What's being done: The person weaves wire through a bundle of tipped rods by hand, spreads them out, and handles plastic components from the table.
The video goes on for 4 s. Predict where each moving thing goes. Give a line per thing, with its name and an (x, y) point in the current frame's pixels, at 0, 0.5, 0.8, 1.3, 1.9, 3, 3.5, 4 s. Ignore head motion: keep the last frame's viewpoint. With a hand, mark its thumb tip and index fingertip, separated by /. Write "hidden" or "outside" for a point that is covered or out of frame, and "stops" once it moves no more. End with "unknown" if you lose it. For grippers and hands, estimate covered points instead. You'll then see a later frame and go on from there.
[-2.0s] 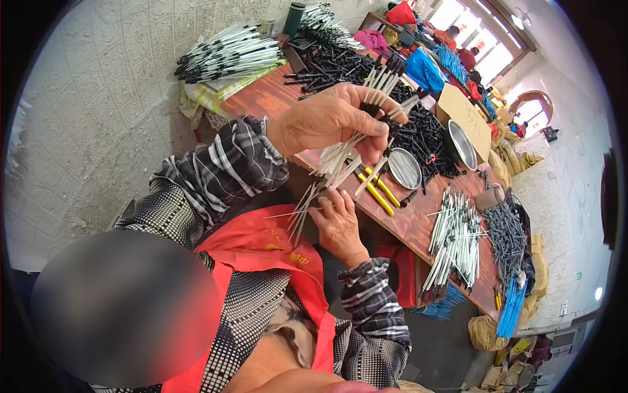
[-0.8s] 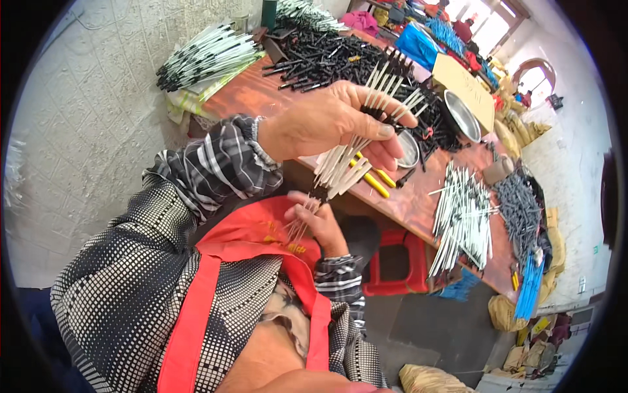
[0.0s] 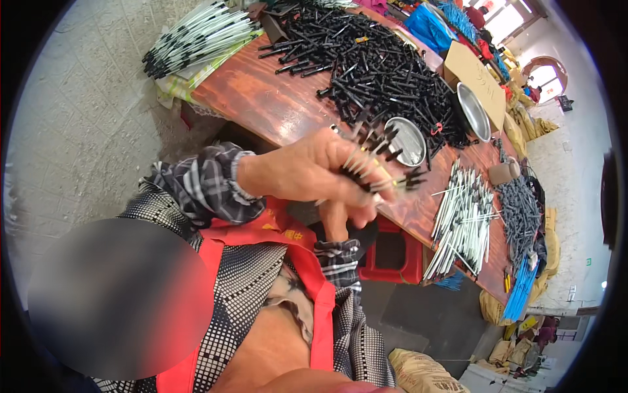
bundle of white black-tipped rods: (361, 177) (358, 174) (370, 173) (372, 178) (383, 193) (331, 192) stops
single white black-tipped rod: hidden hidden hidden hidden hidden (494, 250) (492, 237) (516, 224)
left hand: (365, 204)/(387, 199) (395, 167)/(409, 163) (407, 173)/(420, 169) (406, 184)/(421, 182) (407, 197)/(421, 193) (333, 190)/(355, 180) (344, 190)/(363, 182) (344, 195)/(361, 190)
right hand: (318, 188)/(319, 175) (358, 234)/(356, 231) (434, 149)/(435, 145) (435, 141)/(434, 133) (438, 157)/(438, 140) (481, 230)/(480, 236) (478, 230)/(478, 232) (503, 229)/(498, 230)

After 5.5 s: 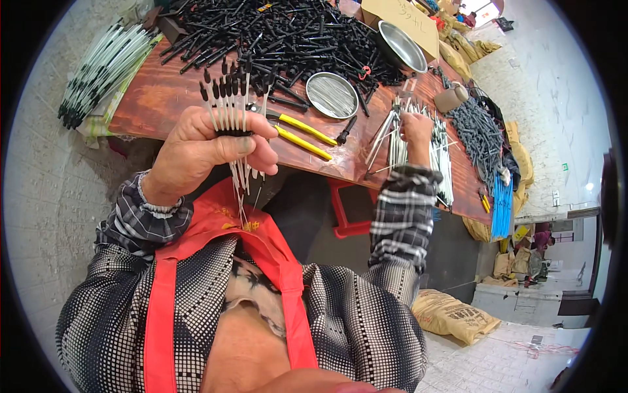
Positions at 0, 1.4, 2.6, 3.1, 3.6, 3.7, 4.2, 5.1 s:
bundle of white black-tipped rods: (235, 142) (245, 102) (222, 170) (263, 139) (253, 175) (255, 156) (260, 135) (264, 140)
single white black-tipped rod: (394, 120) (291, 145) hidden hidden hidden hidden hidden hidden
left hand: (253, 141)/(272, 131) (263, 62)/(284, 54) (243, 230)/(270, 211) (274, 153)/(284, 149) (263, 192)/(275, 185) (264, 166)/(277, 160) (283, 126)/(296, 123) (283, 134)/(293, 128)
right hand: (407, 114)/(405, 122) (294, 174)/(304, 156) (247, 173)/(250, 168) (247, 172)/(248, 166) (234, 214)/(231, 205) (238, 219)/(234, 210) (349, 110)/(350, 109) (355, 101)/(354, 102)

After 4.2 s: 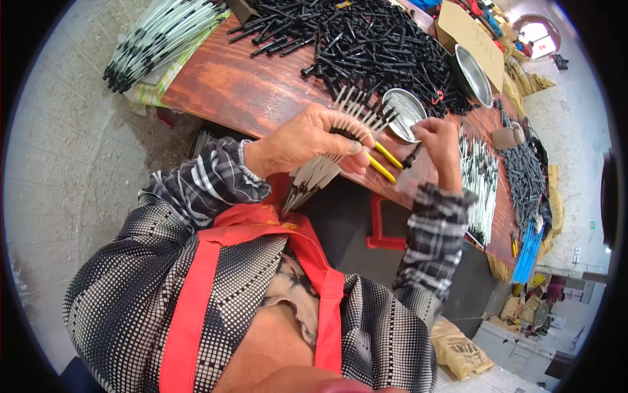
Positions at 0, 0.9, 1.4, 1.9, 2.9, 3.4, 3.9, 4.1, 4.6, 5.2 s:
bundle of white black-tipped rods: (334, 149) (337, 155) (327, 152) (328, 152) (322, 157) (319, 162) (318, 167) (315, 168) (317, 169) (320, 169)
thin metal wire: hidden (415, 126) (394, 122) (390, 116) (377, 114) (373, 115) (369, 112) stops
left hand: (360, 147)/(372, 145) (357, 153)/(367, 149) (344, 150)/(352, 149) (344, 151)/(350, 148) (339, 156)/(351, 151) (337, 163)/(350, 159) (337, 172)/(352, 164) (336, 174)/(351, 167) (339, 177)/(355, 169) (341, 184)/(355, 176)
right hand: (416, 133)/(417, 132) (423, 125)/(421, 125) (412, 148)/(403, 121) (410, 142)/(401, 118) (397, 132)/(392, 112) (391, 136)/(387, 115) (387, 133)/(382, 110) (387, 132)/(380, 110) (384, 132)/(377, 110) (383, 128)/(377, 110)

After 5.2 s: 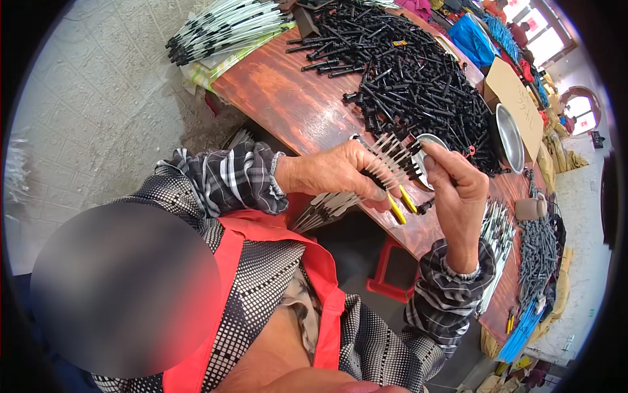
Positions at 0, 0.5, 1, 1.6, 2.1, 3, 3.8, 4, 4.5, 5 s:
thin metal wire: (417, 143) (416, 142) (407, 136) (406, 137) (401, 138) (400, 140) (399, 140) (398, 139) (401, 137) (404, 147)
left hand: (380, 200)/(394, 196) (379, 197)/(394, 193) (380, 200)/(398, 195) (379, 204)/(397, 200) (374, 210)/(390, 208) (371, 210)/(387, 209) (374, 210)/(387, 208) (372, 210)/(386, 209) (379, 212)/(387, 210) (379, 216)/(390, 214)
right hand: (428, 159)/(427, 142) (426, 158)/(424, 142) (429, 164)/(417, 133) (430, 164)/(417, 136) (430, 172)/(414, 142) (427, 169)/(411, 143) (427, 171)/(410, 143) (426, 169)/(411, 141) (427, 168)/(410, 139) (423, 171)/(411, 145)

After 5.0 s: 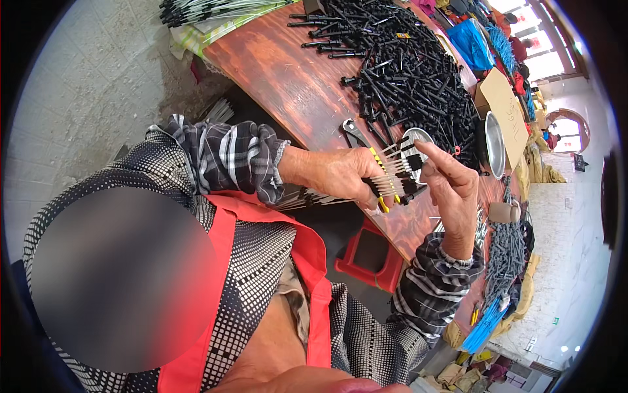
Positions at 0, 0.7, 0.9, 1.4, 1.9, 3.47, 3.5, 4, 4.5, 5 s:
bundle of white black-tipped rods: (365, 185) (374, 189) (369, 186) (360, 182) (352, 181) (357, 184) (358, 185) (360, 193) (356, 189) (358, 188)
thin metal wire: (412, 143) (414, 156) (411, 154) (402, 141) (402, 143) hidden hidden hidden (433, 165) (417, 157)
left hand: (379, 209)/(389, 207) (379, 213)/(387, 210) (377, 211)/(390, 207) (367, 208)/(382, 208) (354, 202)/(365, 206) (352, 210)/(362, 210) (353, 212)/(363, 211) (354, 216)/(364, 219) (350, 209)/(359, 215) (355, 210)/(363, 216)
right hand: (427, 170)/(419, 144) (420, 170)/(417, 152) (419, 168)/(416, 152) (412, 160)/(409, 144) (413, 165)/(410, 146) (474, 165)/(470, 170) (474, 167)/(472, 172) (459, 146)/(458, 143) (448, 187)/(444, 170) (432, 186)/(431, 163)

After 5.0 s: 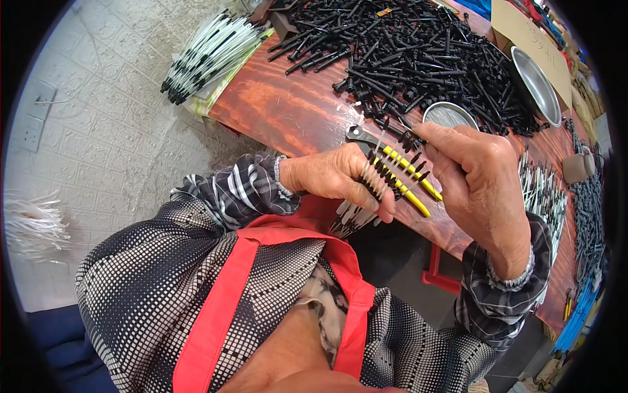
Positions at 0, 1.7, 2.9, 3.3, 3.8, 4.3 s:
right hand: (441, 155)/(428, 129) (439, 154)/(427, 130) (436, 152)/(427, 131) (440, 156)/(428, 131) (438, 156)/(426, 128) (428, 147)/(418, 129)

